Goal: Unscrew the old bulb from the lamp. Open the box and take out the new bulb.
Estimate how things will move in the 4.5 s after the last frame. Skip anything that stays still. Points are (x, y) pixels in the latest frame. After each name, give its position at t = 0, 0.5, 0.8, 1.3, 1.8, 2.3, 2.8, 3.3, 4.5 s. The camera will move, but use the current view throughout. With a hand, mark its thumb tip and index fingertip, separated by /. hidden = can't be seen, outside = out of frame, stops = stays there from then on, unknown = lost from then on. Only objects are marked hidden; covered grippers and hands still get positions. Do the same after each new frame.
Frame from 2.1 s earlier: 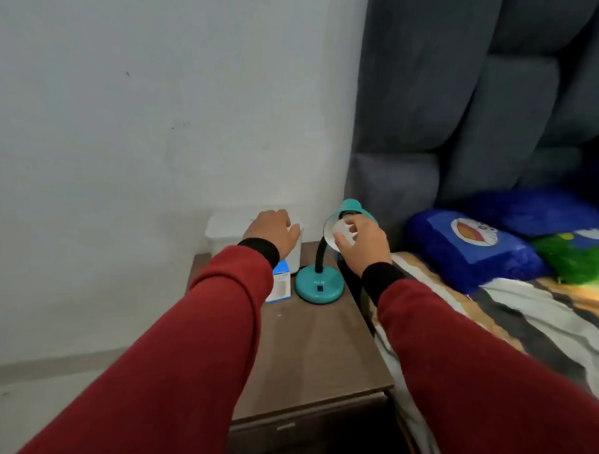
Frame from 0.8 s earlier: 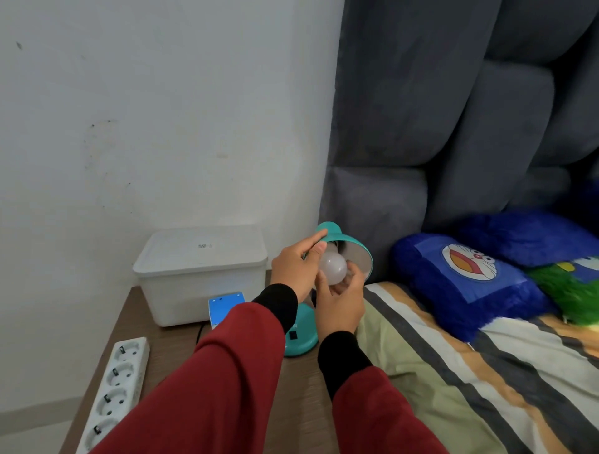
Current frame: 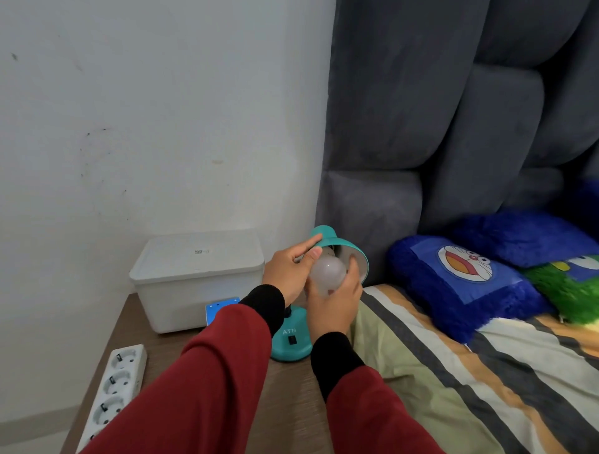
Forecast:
white light bulb: (328, 271) (327, 270) (326, 269) (326, 270) (326, 273) (329, 276) (326, 279) (304, 308) (251, 361)
left hand: (320, 247)/(323, 233) (320, 247)/(322, 232) (320, 246)/(323, 231) (320, 247)/(322, 232) (319, 245)/(321, 231) (321, 247)/(324, 232) (296, 268)/(282, 250) (214, 320)/(202, 309) (206, 332)/(198, 316)
right hand: (306, 273)/(346, 255) (308, 274)/(342, 252) (308, 277)/(341, 249) (308, 279)/(340, 252) (305, 277)/(336, 256) (323, 294)/(331, 257) (309, 288)/(333, 262) (288, 311)/(316, 292) (239, 366)/(262, 349)

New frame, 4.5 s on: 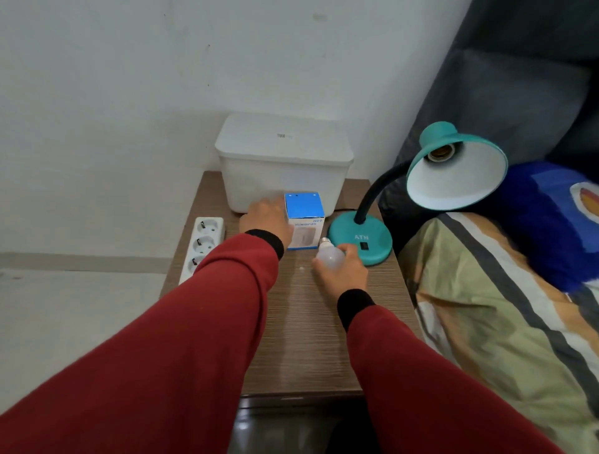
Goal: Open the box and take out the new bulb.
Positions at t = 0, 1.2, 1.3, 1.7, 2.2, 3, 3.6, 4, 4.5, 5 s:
white light bulb: hidden hidden hidden hidden (304, 205) (301, 200) (309, 200) (333, 192) (359, 179) (354, 181)
blue and white bulb carton: (304, 220) (303, 212) (303, 211) (305, 211) (301, 208) (299, 208) (301, 212) stops
left hand: (286, 219)/(277, 203) (299, 214)/(288, 197) (298, 214)/(288, 197) (297, 214)/(283, 182) (301, 213)/(298, 162) (305, 213)/(293, 154) (306, 213)/(293, 156) (303, 214)/(293, 159) (301, 191)/(300, 173) (297, 207)/(300, 193)
right hand: (314, 257)/(336, 248) (316, 219)/(327, 204) (316, 219)/(327, 204) (319, 212)/(329, 195) (317, 199)/(320, 179) (293, 208)/(306, 189) (313, 196)/(304, 180) (320, 185)/(343, 160) (348, 170)/(373, 159) (343, 171)/(365, 161)

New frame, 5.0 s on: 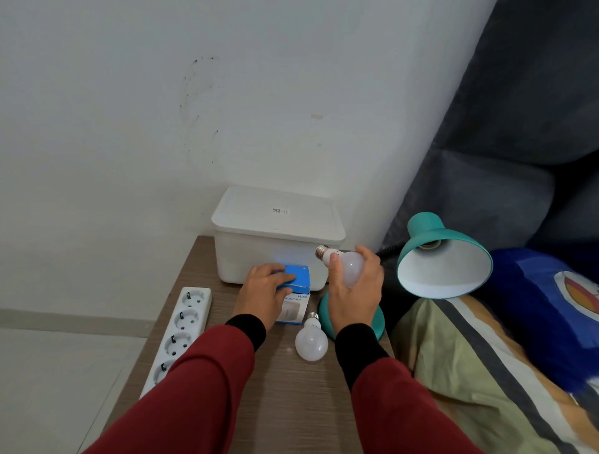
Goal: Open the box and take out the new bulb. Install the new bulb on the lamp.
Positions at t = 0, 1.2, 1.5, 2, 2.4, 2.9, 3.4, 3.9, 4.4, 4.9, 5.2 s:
white light bulb: (345, 265) (433, 289) (476, 298) (444, 276) (450, 271) (442, 266) (445, 270) (440, 268) (443, 266) stops
left hand: (288, 283)/(292, 269) (378, 231)/(386, 202) (436, 250)/(459, 227) (427, 243)/(452, 226) stops
right hand: (335, 254)/(357, 244) (398, 283)/(455, 268) (440, 286)/(488, 282) (419, 273)/(454, 256) (433, 256)/(457, 261) (440, 259)/(436, 271) (428, 257)/(447, 267) (439, 253)/(436, 271) (459, 259)/(447, 269) (435, 257)/(442, 267) (440, 255)/(439, 268)

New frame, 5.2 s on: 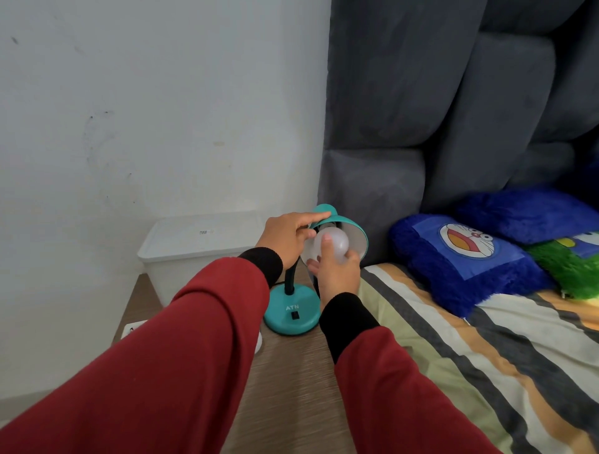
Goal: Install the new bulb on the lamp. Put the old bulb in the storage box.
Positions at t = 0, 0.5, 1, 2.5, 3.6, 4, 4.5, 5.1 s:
white storage box lid: (204, 234) (204, 234) (204, 234) (204, 234) (204, 234) (204, 234) (202, 231) (195, 210)
left hand: (310, 229)/(329, 211) (310, 230)/(328, 212) (309, 228)/(327, 211) (302, 248)/(297, 214) (152, 250)/(139, 222) (173, 243)/(153, 224) (174, 241)/(149, 230) (165, 221)/(134, 209)
right hand: (323, 235)/(333, 245) (316, 240)/(344, 233) (317, 237)/(345, 232) (327, 261)/(347, 252) (229, 236)/(242, 214) (232, 235)/(246, 217) (233, 234)/(258, 222) (227, 210)/(255, 195)

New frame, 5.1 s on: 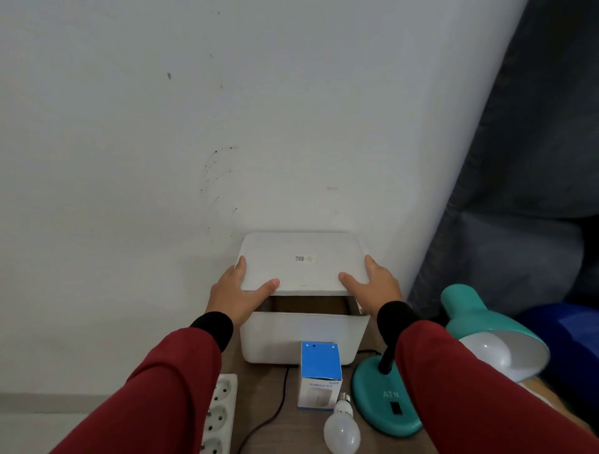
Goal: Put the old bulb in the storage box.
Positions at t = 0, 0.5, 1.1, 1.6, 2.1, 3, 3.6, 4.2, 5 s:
white light bulb: (342, 429) (342, 429) (342, 429) (342, 429) (342, 429) (343, 425) (364, 387) (337, 278) (312, 297)
white storage box lid: (303, 263) (301, 356) outside outside outside stops
left hand: (276, 276)/(241, 253) (262, 399)/(211, 342) outside outside outside (260, 443)/(250, 432) (258, 401)/(249, 387) (268, 283)/(264, 274) (277, 294)/(270, 288)
right hand: (340, 271)/(367, 254) (358, 380)/(393, 342) outside outside outside (323, 438)/(355, 391) (347, 397)/(366, 364) (332, 290)/(332, 265) (313, 307)/(306, 288)

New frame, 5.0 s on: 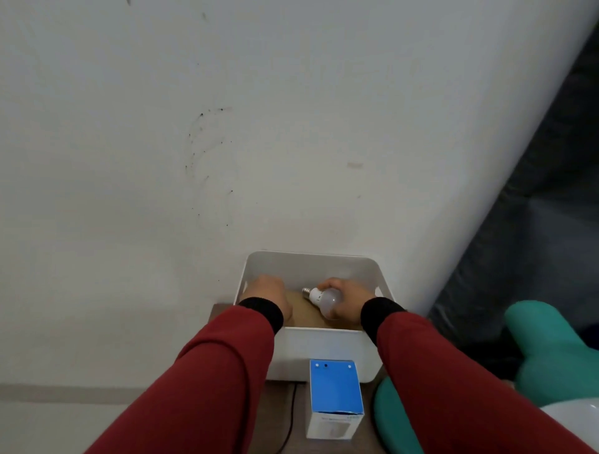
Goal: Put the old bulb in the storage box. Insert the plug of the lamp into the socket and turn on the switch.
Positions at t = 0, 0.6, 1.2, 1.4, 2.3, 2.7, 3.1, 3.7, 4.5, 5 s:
white light bulb: (326, 300) (343, 300) (343, 300) (343, 300) (343, 300) (343, 300) (343, 300) hidden hidden hidden
white storage box lid: outside outside outside outside outside outside outside (319, 324) (314, 288) (314, 288)
left hand: (283, 298)/(275, 289) (275, 276)/(265, 264) (253, 393)/(232, 375) outside outside outside outside (264, 365)/(228, 293) (276, 305)/(248, 270) (276, 298)/(250, 268)
right hand: (327, 314)/(318, 288) (348, 295)/(361, 274) (446, 399)/(462, 343) outside outside outside outside (371, 349)/(403, 299) (350, 297)/(377, 274) (351, 298)/(378, 281)

